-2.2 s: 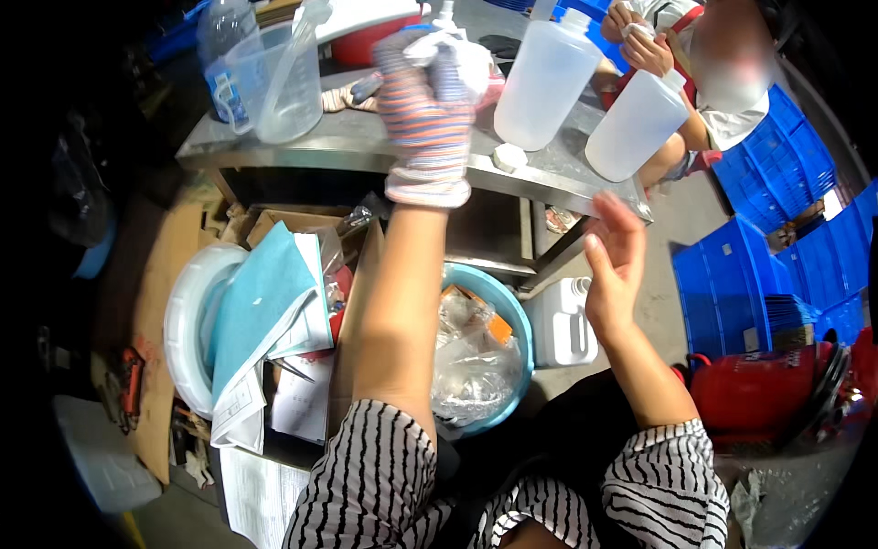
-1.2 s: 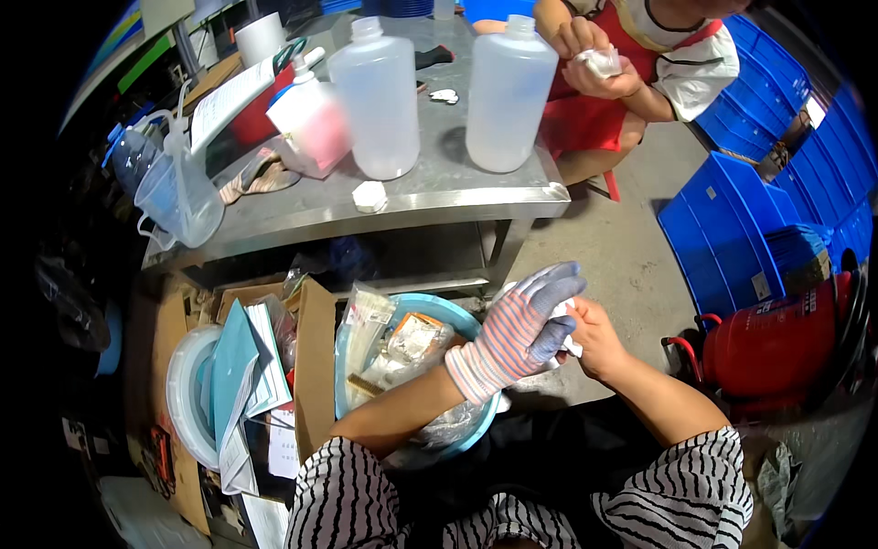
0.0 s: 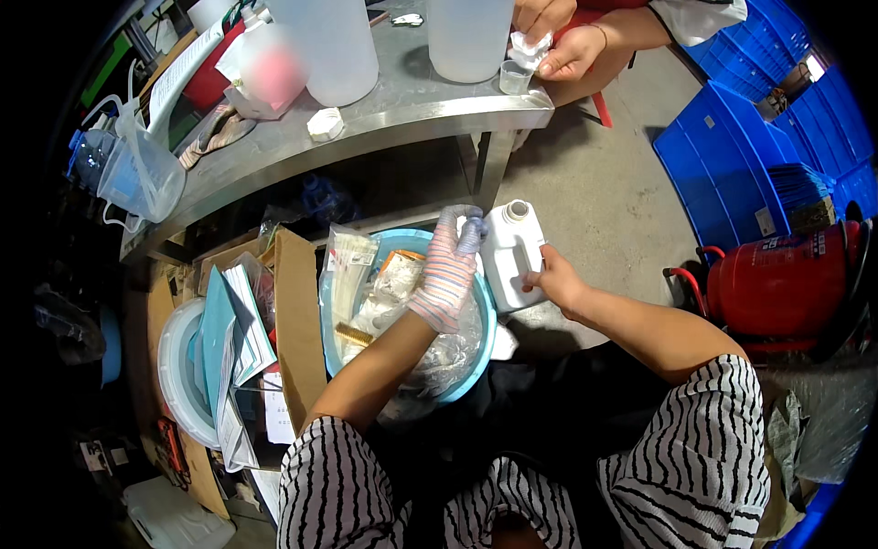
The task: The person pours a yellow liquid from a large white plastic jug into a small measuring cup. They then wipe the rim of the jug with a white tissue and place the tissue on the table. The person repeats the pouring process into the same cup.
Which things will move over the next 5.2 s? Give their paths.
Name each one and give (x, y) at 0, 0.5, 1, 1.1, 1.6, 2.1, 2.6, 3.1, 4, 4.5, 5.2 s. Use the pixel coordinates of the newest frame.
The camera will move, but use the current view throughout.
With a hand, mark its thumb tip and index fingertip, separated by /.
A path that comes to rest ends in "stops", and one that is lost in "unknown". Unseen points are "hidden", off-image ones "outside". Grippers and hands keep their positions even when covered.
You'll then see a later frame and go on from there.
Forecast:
large white plastic jug: (513, 257) (546, 258) (567, 238) (563, 239) (550, 228) (602, 230) (606, 234) (620, 194) (618, 152) (608, 151) (605, 150)
crumpled white tissue: (464, 224) (477, 261) hidden hidden hidden hidden hidden hidden hidden hidden hidden
left hand: (479, 222)/(480, 214) (497, 269)/(488, 255) (534, 272)/(511, 221) (530, 273)/(507, 223) (524, 256)/(498, 214) (560, 236)/(537, 204) (575, 243)/(548, 204) (604, 204)/(559, 160) (609, 169)/(571, 148) (600, 166)/(564, 148) (600, 166)/(568, 155)
right hand: (521, 276)/(527, 257) (573, 252)/(570, 223) (609, 232)/(614, 197) (602, 233)/(607, 198) (592, 221)/(595, 187) (634, 222)/(646, 191) (642, 224)/(660, 193) (672, 154)/(680, 126) (626, 58)/(628, 43) (611, 54)/(616, 43) (597, 53)/(606, 42)

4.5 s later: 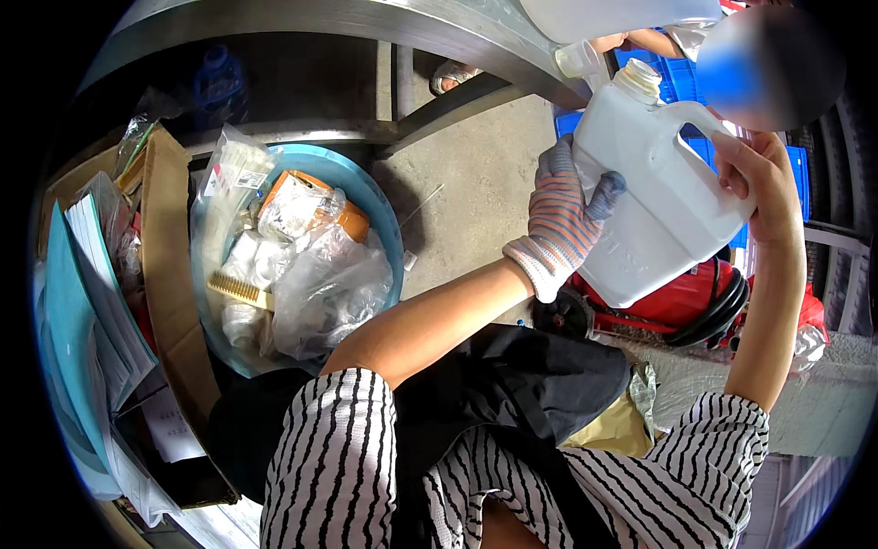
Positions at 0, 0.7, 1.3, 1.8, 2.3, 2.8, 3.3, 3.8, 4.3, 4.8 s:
large white plastic jug: (656, 188) (655, 186) (661, 191) (663, 193) (664, 193) (663, 192) (663, 192) (666, 189) (655, 184) (614, 235)
left hand: (624, 183)/(571, 135) (619, 180)/(568, 141) (626, 186)/(575, 147) (629, 188)/(578, 149) (627, 188)/(582, 154) (626, 188)/(579, 152) (627, 188)/(577, 149) (631, 185)/(581, 145) (629, 185)/(569, 133) (598, 225)/(561, 174)
right hand: (714, 136)/(707, 117) (704, 123)/(699, 108) (707, 122)/(701, 108) (704, 119)/(698, 107) (699, 116)/(696, 103) (696, 114)/(694, 103) (696, 113)/(693, 100) (707, 116)/(702, 103) (716, 145)/(712, 128) (680, 220)/(686, 204)

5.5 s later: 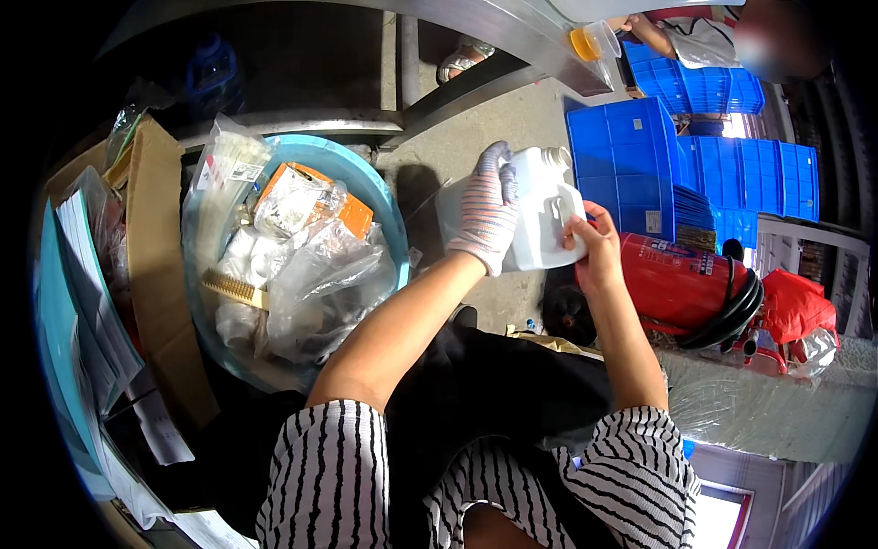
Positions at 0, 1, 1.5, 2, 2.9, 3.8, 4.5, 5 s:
large white plastic jug: (521, 213) (484, 218) stops
left hand: (509, 168)/(504, 147) (575, 187)/(586, 164) (565, 202)/(570, 181) (585, 188)/(582, 161) (573, 150)/(570, 123) (615, 188)/(634, 155) (628, 198)/(649, 166) (628, 196)/(648, 167)
right hand: (572, 219)/(578, 207) (621, 148)/(629, 134) (588, 123)/(608, 101) (597, 104)/(608, 86) (582, 54)/(600, 47) unknown

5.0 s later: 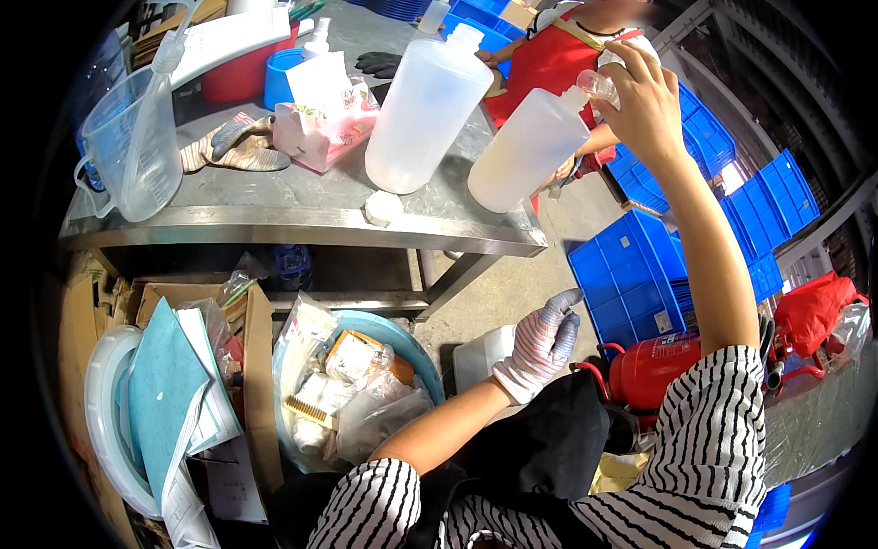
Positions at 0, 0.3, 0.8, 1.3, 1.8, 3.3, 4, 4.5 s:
large white plastic jug: (487, 361) (487, 361) (487, 361) (487, 361) (487, 361) (487, 361) (498, 363) (526, 353)
small clear measuring cup: (594, 85) (591, 84) (598, 99) (580, 189) (526, 226) stops
crumpled white tissue: hidden hidden hidden hidden hidden (503, 333) (473, 328) hidden
left hand: (570, 318)/(576, 293) (573, 320)/(577, 293) (572, 321)/(577, 295) (576, 334)/(586, 309) (567, 336)/(576, 311) (504, 325)/(504, 307) (488, 331)/(482, 317) (501, 363)/(475, 323)
right hand: (602, 97)/(604, 70) (601, 93)/(603, 69) (595, 110)/(611, 94) (575, 197)/(573, 192) (520, 241)/(531, 210) (498, 353)/(494, 342) (516, 390)/(525, 381) (554, 352)/(563, 332)

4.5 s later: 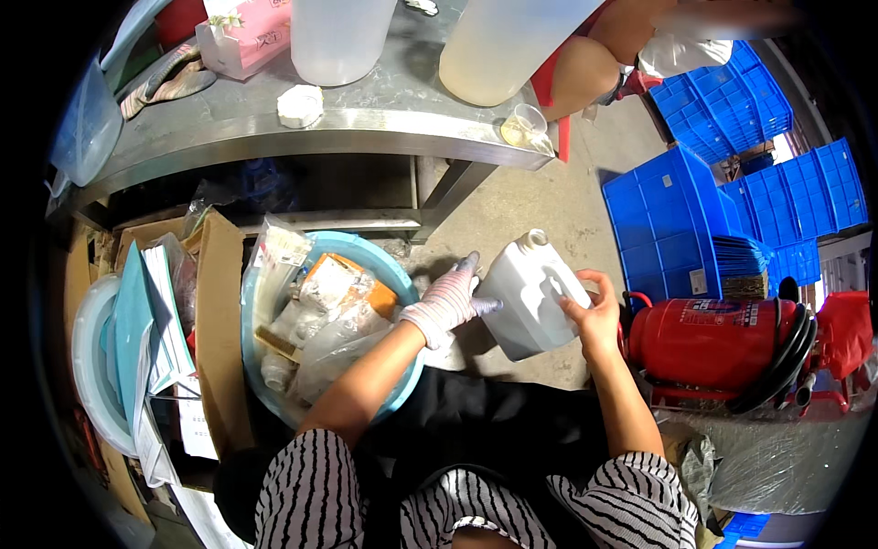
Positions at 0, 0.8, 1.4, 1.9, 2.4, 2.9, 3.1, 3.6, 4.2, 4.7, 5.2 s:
large white plastic jug: (530, 296) (627, 263) (639, 249) (645, 254) (634, 245) (633, 243) (637, 243) (639, 241) (644, 240) (639, 238) (608, 261)
left hand: (498, 305)/(474, 252) (583, 280)/(558, 228) (598, 264)/(565, 237) (602, 266)/(576, 246) (593, 259)/(567, 237) (591, 260)/(566, 236) (595, 258)/(570, 236) (595, 257)/(572, 238) (598, 255)/(578, 236) (594, 254)/(569, 230) (564, 274)/(532, 222)
right hand: (563, 300)/(577, 277) (682, 216)/(699, 195) (658, 150)/(666, 135) (651, 145)/(658, 133) (641, 140)/(650, 129) (639, 140)/(646, 126) (641, 135)/(648, 122) (634, 134)/(640, 118) (634, 131)/(642, 118) (641, 131)/(650, 121) (668, 245)/(676, 223)

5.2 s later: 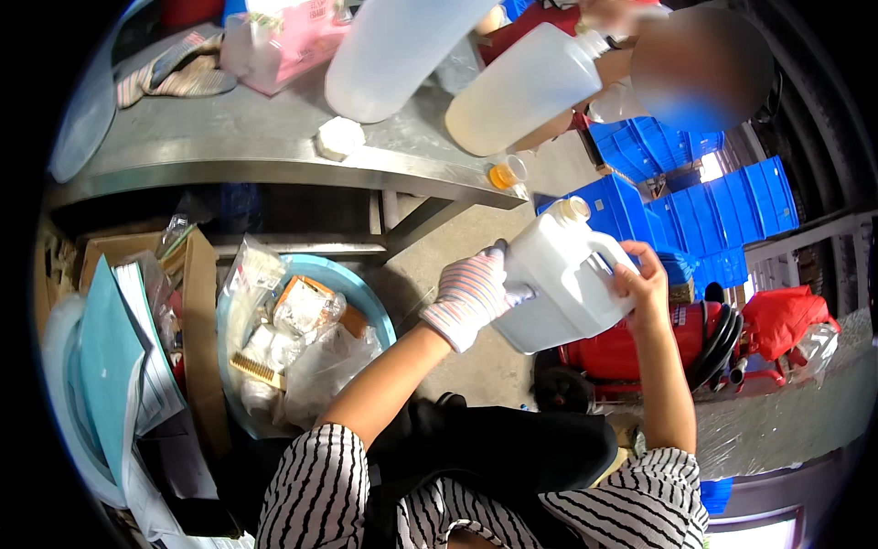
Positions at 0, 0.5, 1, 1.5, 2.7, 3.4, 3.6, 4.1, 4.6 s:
large white plastic jug: (560, 280) (461, 316) (447, 331) stops
white jug cap: (339, 137) (339, 137) (339, 137) (339, 137) (339, 137) (339, 137) (339, 137) (357, 152) (422, 226)
crumpled white tissue: hidden (516, 187) (516, 187) (531, 199) (494, 210) (393, 209) (391, 211) (387, 217) (383, 222)
left hand: (528, 292)/(497, 249) (473, 304)/(446, 297) (508, 270)/(513, 257) (453, 226)/(470, 214) (422, 225)/(413, 209) (354, 212)/(367, 200) (375, 214)/(399, 196) (371, 208)/(389, 208) (346, 215)/(366, 214)
right hand: (614, 267)/(620, 250) (498, 311)/(509, 305) (495, 338)/(511, 324) (529, 214)/(534, 206) (491, 214)/(501, 210) (389, 188)/(424, 161) (326, 168)/(400, 110) (343, 173)/(409, 117) (518, 294)/(505, 264)

